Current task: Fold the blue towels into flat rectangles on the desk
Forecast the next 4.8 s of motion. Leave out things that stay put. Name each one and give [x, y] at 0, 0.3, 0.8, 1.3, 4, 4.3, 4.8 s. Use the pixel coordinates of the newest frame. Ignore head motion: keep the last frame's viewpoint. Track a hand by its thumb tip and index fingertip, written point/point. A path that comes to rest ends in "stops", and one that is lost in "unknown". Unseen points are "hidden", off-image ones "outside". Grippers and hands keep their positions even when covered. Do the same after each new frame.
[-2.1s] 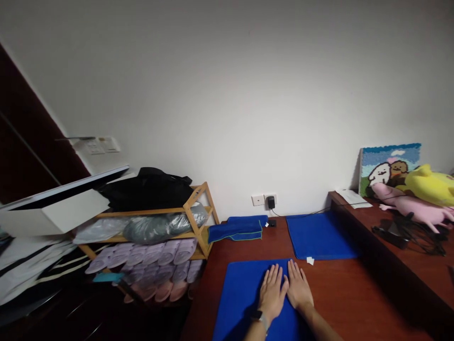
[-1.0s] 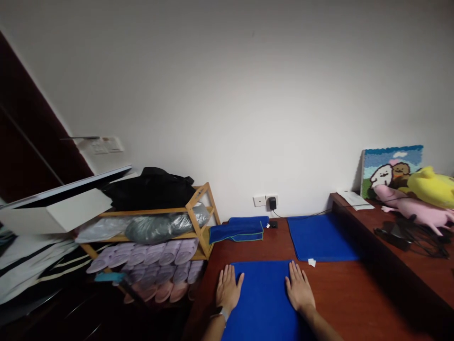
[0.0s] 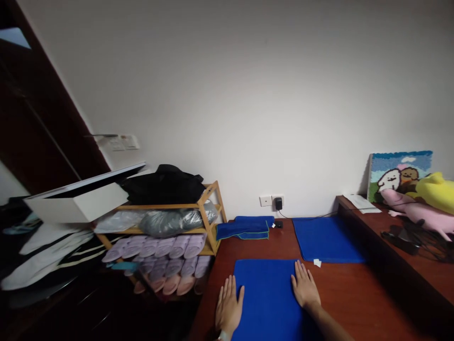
folded blue towel: [267, 299] [267, 299] [267, 299] [267, 299] [267, 299] [267, 299] [247, 319]
stack of folded blue towels: [325, 240] [325, 240] [325, 240] [325, 240] [338, 258] [341, 278] [347, 299]
left hand: [243, 288]/[234, 276] [242, 288]/[234, 276] [260, 291]/[253, 274] [267, 313]/[261, 292] unknown
right hand: [292, 274]/[296, 262] [293, 287]/[297, 273] [296, 315]/[298, 296] [300, 319]/[302, 298] [309, 292]/[311, 275] [306, 315]/[308, 294] outside

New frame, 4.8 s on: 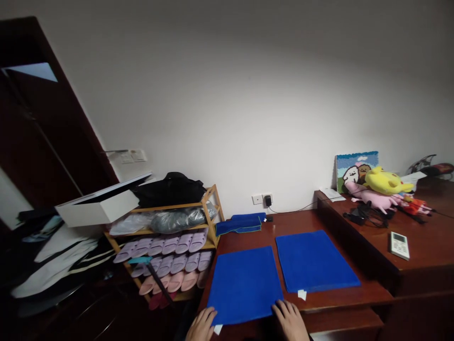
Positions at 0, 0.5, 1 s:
folded blue towel: [245, 283] [254, 288] [329, 273]
left hand: [210, 330]/[218, 314] [200, 301]/[205, 294] [265, 239]/[268, 240]
right hand: [281, 324]/[271, 307] [287, 293]/[279, 288] [339, 232]/[333, 233]

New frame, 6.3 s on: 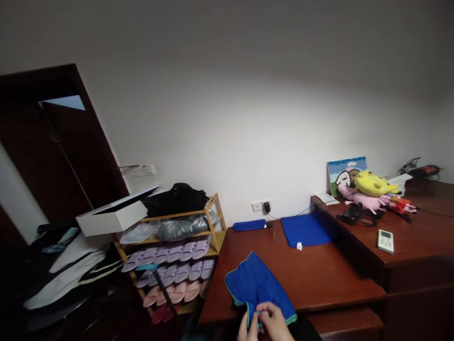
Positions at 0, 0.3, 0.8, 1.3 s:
blue towel with green trim: [258, 288] [262, 304] [292, 323] [288, 288]
left hand: [259, 308]/[257, 302] [242, 272]/[239, 267] [191, 288]/[189, 277] unknown
right hand: [257, 310]/[257, 309] [281, 264]/[278, 261] [382, 266]/[380, 257] [351, 238]/[350, 233]

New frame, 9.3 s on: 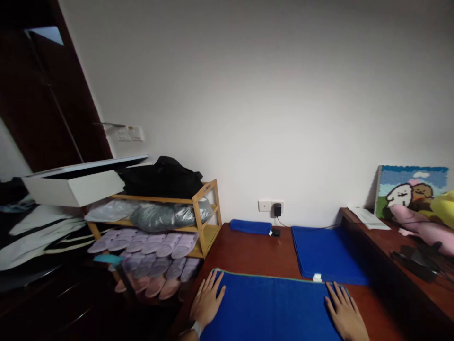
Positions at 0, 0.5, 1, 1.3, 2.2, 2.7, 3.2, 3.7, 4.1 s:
right hand: [328, 303]/[329, 286] [330, 304]/[334, 288] [276, 297]/[280, 281] [343, 310]/[345, 293] [341, 304]/[342, 289] [280, 297]/[282, 281] [339, 304]/[343, 288] [339, 302]/[341, 287] [260, 296]/[262, 279]

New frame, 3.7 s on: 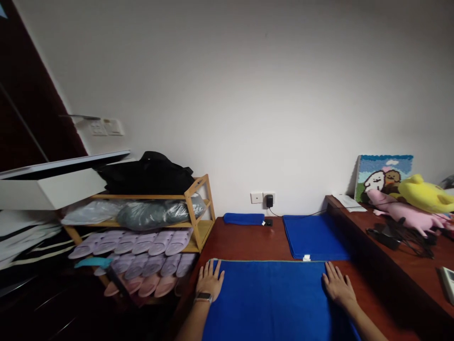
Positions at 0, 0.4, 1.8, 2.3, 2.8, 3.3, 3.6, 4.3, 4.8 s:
right hand: [325, 277]/[326, 265] [256, 279]/[257, 265] [292, 275]/[293, 261] [307, 282]/[308, 268] [328, 282]/[330, 269] stops

